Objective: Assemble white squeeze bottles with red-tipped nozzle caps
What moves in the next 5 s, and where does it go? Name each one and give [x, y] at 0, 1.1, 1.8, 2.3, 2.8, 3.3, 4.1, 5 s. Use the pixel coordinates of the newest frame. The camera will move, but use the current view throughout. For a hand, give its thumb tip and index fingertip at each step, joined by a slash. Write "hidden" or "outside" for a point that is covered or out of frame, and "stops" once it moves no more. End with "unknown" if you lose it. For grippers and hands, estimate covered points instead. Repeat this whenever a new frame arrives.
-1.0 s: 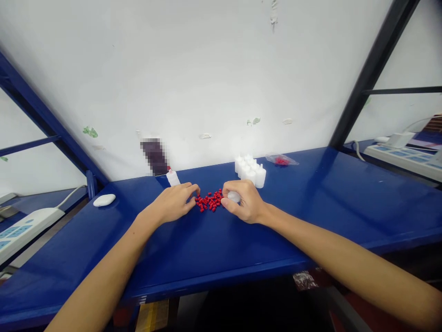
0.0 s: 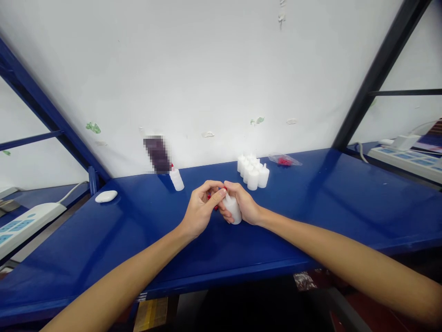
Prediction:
short stack of white nozzle caps: [233, 208] [227, 199] hidden hidden [235, 201] [233, 200] hidden hidden
left hand: [226, 192]/[225, 190] [190, 185]/[191, 179] [196, 196]/[199, 192] [200, 195]/[203, 196] [199, 194]/[201, 198] [219, 195]/[221, 185] [221, 200]/[229, 194] [220, 197]/[227, 193]
right hand: [223, 182]/[225, 209] [221, 188]/[220, 197] [219, 191]/[221, 203] [219, 192]/[223, 208] [229, 190]/[230, 205] [225, 188]/[222, 192] [220, 197]/[219, 195] [219, 196]/[214, 189]

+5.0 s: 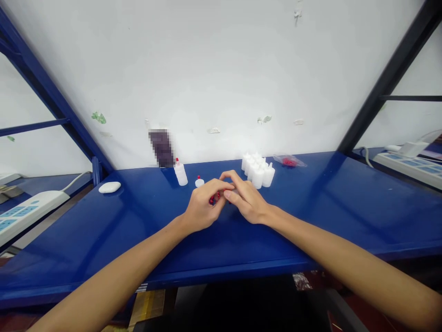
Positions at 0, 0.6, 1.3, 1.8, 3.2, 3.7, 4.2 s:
short stack of white nozzle caps: hidden [234, 206] [224, 225] [228, 201] [221, 219] [229, 198] [233, 194]
left hand: [226, 192]/[232, 189] [197, 175]/[200, 173] [195, 175]/[199, 170] [203, 190]/[217, 185] [215, 176]/[215, 171] [220, 179]/[218, 173] [229, 191]/[226, 189]
right hand: [224, 191]/[220, 184] [229, 197]/[221, 202] [215, 233]/[221, 218] [218, 208]/[223, 208] [215, 236]/[216, 221] [215, 208]/[220, 204] [229, 197]/[226, 197]

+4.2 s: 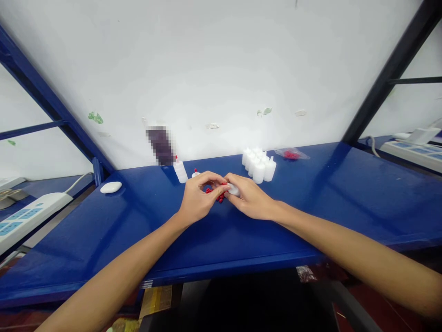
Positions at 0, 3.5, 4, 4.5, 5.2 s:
tall stack of white nozzle caps: [269, 170] [273, 170] [265, 188] [251, 201] [243, 194]
right hand: [229, 194]/[226, 193] [275, 151]/[272, 154] [269, 166]/[264, 179] [246, 180]/[243, 200] [234, 176]/[235, 195]

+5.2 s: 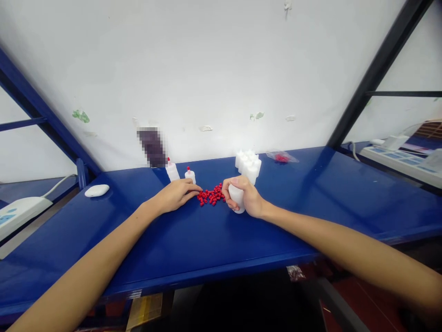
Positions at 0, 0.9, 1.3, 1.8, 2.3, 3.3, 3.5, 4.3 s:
left hand: [199, 192]/[203, 192] [214, 184]/[210, 181] [237, 181]/[236, 179] [234, 179]/[233, 176] [239, 186]/[238, 183] [191, 164]/[190, 163] [210, 196]/[206, 196] [229, 189]/[225, 185]
right hand: [228, 180]/[229, 199] [231, 179]/[233, 199] [237, 171]/[234, 198] [235, 168]/[231, 200] [231, 175]/[236, 201] [227, 184]/[234, 194] [232, 180]/[231, 196] [232, 183]/[229, 202]

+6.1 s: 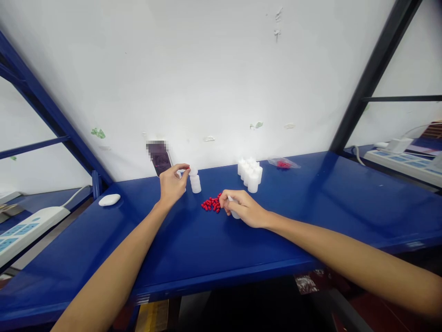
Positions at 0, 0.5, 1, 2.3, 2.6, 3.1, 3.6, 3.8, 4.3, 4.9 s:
tall stack of white nozzle caps: [234, 207] [231, 204] [230, 208] [235, 195] [233, 198] [236, 201] [236, 198] [235, 198] [233, 202] [229, 206]
white nozzle cap with red tip: hidden hidden hidden hidden hidden hidden [206, 199] [185, 198] stops
left hand: [190, 170]/[190, 169] [194, 171]/[195, 169] [185, 170]/[189, 168] [202, 206]/[204, 208] [211, 196]/[214, 193] [227, 203]/[230, 202] [204, 200]/[198, 204] [186, 197]/[183, 197] [204, 206]/[210, 201] [218, 208]/[220, 206]
right hand: [226, 205]/[224, 209] [224, 210]/[223, 211] [221, 214]/[224, 219] [225, 196]/[227, 202] [223, 199]/[230, 204] [223, 201]/[234, 209] [224, 198]/[223, 199] [224, 200]/[223, 201] [229, 195]/[225, 202] [217, 213]/[219, 206]

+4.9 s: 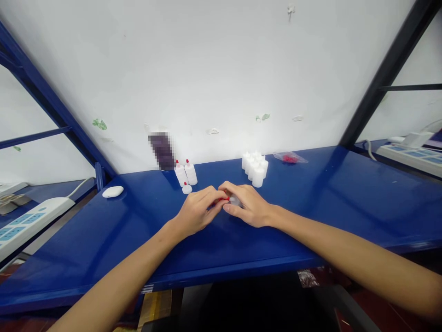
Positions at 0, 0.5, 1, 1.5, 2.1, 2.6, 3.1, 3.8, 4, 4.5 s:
tall stack of white nozzle caps: [234, 200] hidden hidden hidden hidden hidden [237, 205] [246, 185] [249, 181] [256, 164]
white nozzle cap with red tip: hidden hidden [196, 178] [186, 186] stops
left hand: [222, 202]/[224, 200] [225, 209]/[229, 206] [193, 182]/[192, 180] [185, 182]/[184, 178] [209, 199]/[212, 193] [217, 198]/[219, 195] [224, 206]/[230, 202] [224, 208]/[232, 203] [225, 207]/[230, 203] [177, 171]/[177, 171]
right hand: [222, 207]/[223, 200] [223, 207]/[222, 203] [227, 195]/[223, 184] [235, 193]/[226, 192] [221, 222]/[231, 234] [230, 198]/[240, 209] [228, 211]/[234, 211] [224, 206]/[228, 208] [225, 203]/[227, 206] [234, 164]/[236, 156]

